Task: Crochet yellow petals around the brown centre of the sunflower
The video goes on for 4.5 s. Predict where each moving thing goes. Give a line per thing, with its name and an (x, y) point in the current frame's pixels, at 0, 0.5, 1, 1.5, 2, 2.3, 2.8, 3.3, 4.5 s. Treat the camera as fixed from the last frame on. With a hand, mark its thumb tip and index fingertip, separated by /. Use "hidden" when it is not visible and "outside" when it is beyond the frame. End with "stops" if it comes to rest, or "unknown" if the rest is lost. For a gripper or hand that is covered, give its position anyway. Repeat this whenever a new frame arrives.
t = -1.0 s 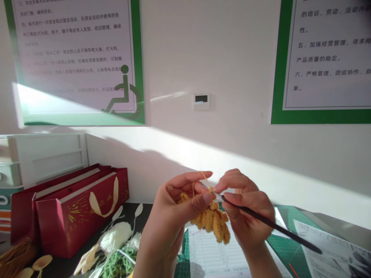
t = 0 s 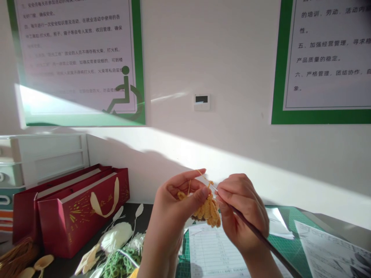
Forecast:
yellow and brown crocheted sunflower: (207, 209) (209, 210) (207, 206) (246, 190) (234, 199) (230, 202) (229, 205) (221, 223) (208, 236)
dark-handled crochet hook: (254, 230) (231, 178) (242, 173) (255, 167) (242, 169) (239, 169) (244, 171) (263, 188) (259, 199)
left hand: (212, 188)/(204, 173) (217, 191)/(211, 186) (194, 165)/(206, 171) (182, 163)/(179, 167) (191, 165)/(172, 145) (174, 160)/(172, 184) (183, 161)/(194, 150) (220, 179)/(187, 150) (225, 197)/(203, 159)
right hand: (222, 195)/(218, 198) (224, 175)/(222, 184) (235, 171)/(233, 174) (262, 161)/(257, 166) (248, 164)/(243, 169) (244, 166)/(239, 170) (245, 168)/(239, 172) (233, 181)/(235, 184) (228, 198)/(229, 197)

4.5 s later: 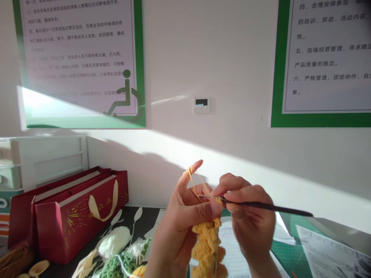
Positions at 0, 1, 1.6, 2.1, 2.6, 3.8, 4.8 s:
yellow and brown crocheted sunflower: (208, 243) (220, 232) (215, 231) (214, 229) (217, 227) (213, 226) (218, 238)
dark-handled crochet hook: (258, 205) (249, 183) (257, 183) (279, 195) (285, 236) (266, 189) (269, 219)
left hand: (224, 203)/(202, 163) (226, 199)/(191, 157) (221, 199)/(195, 161) (222, 198)/(193, 162) (223, 201)/(192, 161) (218, 193)/(188, 159) (225, 202)/(211, 170)
right hand: (227, 204)/(228, 203) (235, 185)/(233, 188) (247, 186)/(243, 187) (245, 195)/(242, 196) (237, 210)/(230, 210) (245, 189)/(240, 190) (231, 202)/(231, 203)

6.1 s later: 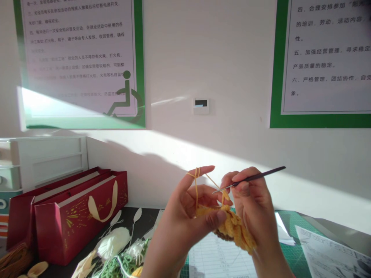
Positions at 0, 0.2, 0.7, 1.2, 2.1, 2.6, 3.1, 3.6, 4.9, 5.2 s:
yellow and brown crocheted sunflower: (228, 226) (225, 226) (222, 225) (219, 227) (219, 223) (215, 221) (218, 225) (207, 216) (215, 216) (213, 222)
dark-handled crochet hook: (249, 178) (248, 180) (254, 181) (269, 188) (282, 222) (250, 236) (253, 239) (273, 215) (252, 184) (235, 182)
left hand: (232, 214)/(212, 170) (229, 208)/(213, 174) (225, 204)/(213, 176) (221, 204)/(211, 177) (222, 202)/(206, 172) (217, 195)/(202, 170) (224, 196)/(203, 170) (212, 192)/(193, 166) (220, 201)/(205, 171) (221, 203)/(210, 187)
right hand: (239, 181)/(237, 183) (242, 183)/(238, 185) (244, 185)/(242, 187) (247, 194)/(243, 195) (235, 209)/(231, 207) (224, 205)/(220, 206) (227, 206)/(227, 209) (232, 199)/(232, 197) (235, 184)/(233, 187) (235, 174)/(234, 190)

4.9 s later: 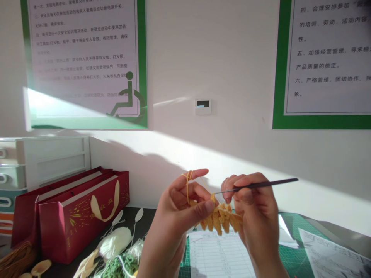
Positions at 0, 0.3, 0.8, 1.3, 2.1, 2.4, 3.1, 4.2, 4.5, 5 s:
yellow and brown crocheted sunflower: (218, 218) (216, 223) (220, 234) (216, 220) (214, 215) (218, 225) (218, 227) (222, 236) stops
dark-handled crochet hook: (255, 186) (237, 183) (241, 184) (239, 188) (250, 181) (250, 182) (252, 182) stops
left hand: (223, 202)/(208, 172) (224, 204)/(213, 188) (222, 207)/(215, 190) (225, 200)/(211, 179) (219, 200)/(214, 187) (225, 207)/(218, 189) (225, 203)/(216, 188) (223, 213)/(220, 191) (223, 212)/(219, 188) (223, 208)/(219, 189)
right hand: (238, 186)/(235, 189) (238, 176)/(237, 191) (240, 178)/(237, 193) (223, 188)/(223, 191) (232, 185)/(232, 187) (237, 187)/(235, 189) (235, 186)/(233, 189) (246, 186)/(243, 191) (243, 185)/(241, 188) (245, 184)/(241, 188)

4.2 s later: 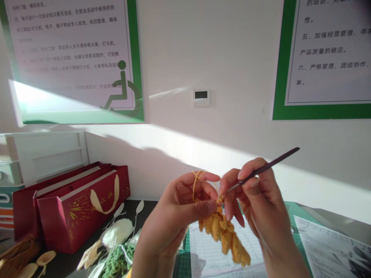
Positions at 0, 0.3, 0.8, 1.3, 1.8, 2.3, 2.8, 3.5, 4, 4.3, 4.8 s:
yellow and brown crocheted sunflower: (221, 230) (221, 228) (220, 229) (221, 228) (222, 231) (223, 226) (222, 225) (221, 224) (221, 224) (218, 223) (218, 225)
dark-handled crochet hook: (258, 171) (258, 171) (257, 170) (254, 171) (257, 172) (252, 172) (257, 171) (280, 181) (290, 209) (286, 206) (263, 231)
left hand: (223, 205)/(220, 182) (223, 205)/(218, 179) (223, 200)/(218, 180) (228, 202)/(220, 182) (232, 205)/(221, 183) (226, 197)/(214, 174) (225, 200)/(219, 179) (224, 199)/(220, 180) (224, 198)/(219, 178) (221, 198)/(214, 174) (218, 194)/(209, 169)
right hand: (249, 176)/(245, 181) (246, 175)/(242, 178) (247, 173)/(243, 178) (249, 172)/(244, 179) (253, 172)/(246, 180) (242, 176)/(237, 179) (249, 176)/(243, 179) (252, 190)/(246, 191) (240, 204)/(238, 203) (234, 202)/(235, 199) (225, 205)/(229, 201)

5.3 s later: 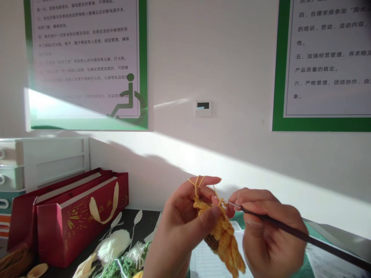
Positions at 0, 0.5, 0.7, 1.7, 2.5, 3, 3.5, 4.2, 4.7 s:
yellow and brown crocheted sunflower: (222, 236) (220, 233) (221, 223) (210, 221) (214, 219) (222, 229) (221, 222) stops
dark-handled crochet hook: (293, 231) (241, 186) (236, 189) (240, 197) (244, 235) (265, 192) (243, 189) (253, 185) (279, 199)
left hand: (225, 205)/(218, 181) (225, 207)/(219, 193) (229, 203)/(217, 189) (213, 197)/(206, 189) (225, 199)/(214, 182) (226, 211)/(216, 201) (228, 204)/(207, 201) (228, 215)/(216, 187) (227, 214)/(215, 187)
right hand: (244, 211)/(245, 209) (237, 179)/(236, 196) (231, 181)/(233, 200) (227, 192)/(230, 201) (230, 210)/(227, 213) (256, 191)/(252, 197) (232, 193)/(230, 195) (249, 188)/(243, 190) (249, 202)/(246, 202)

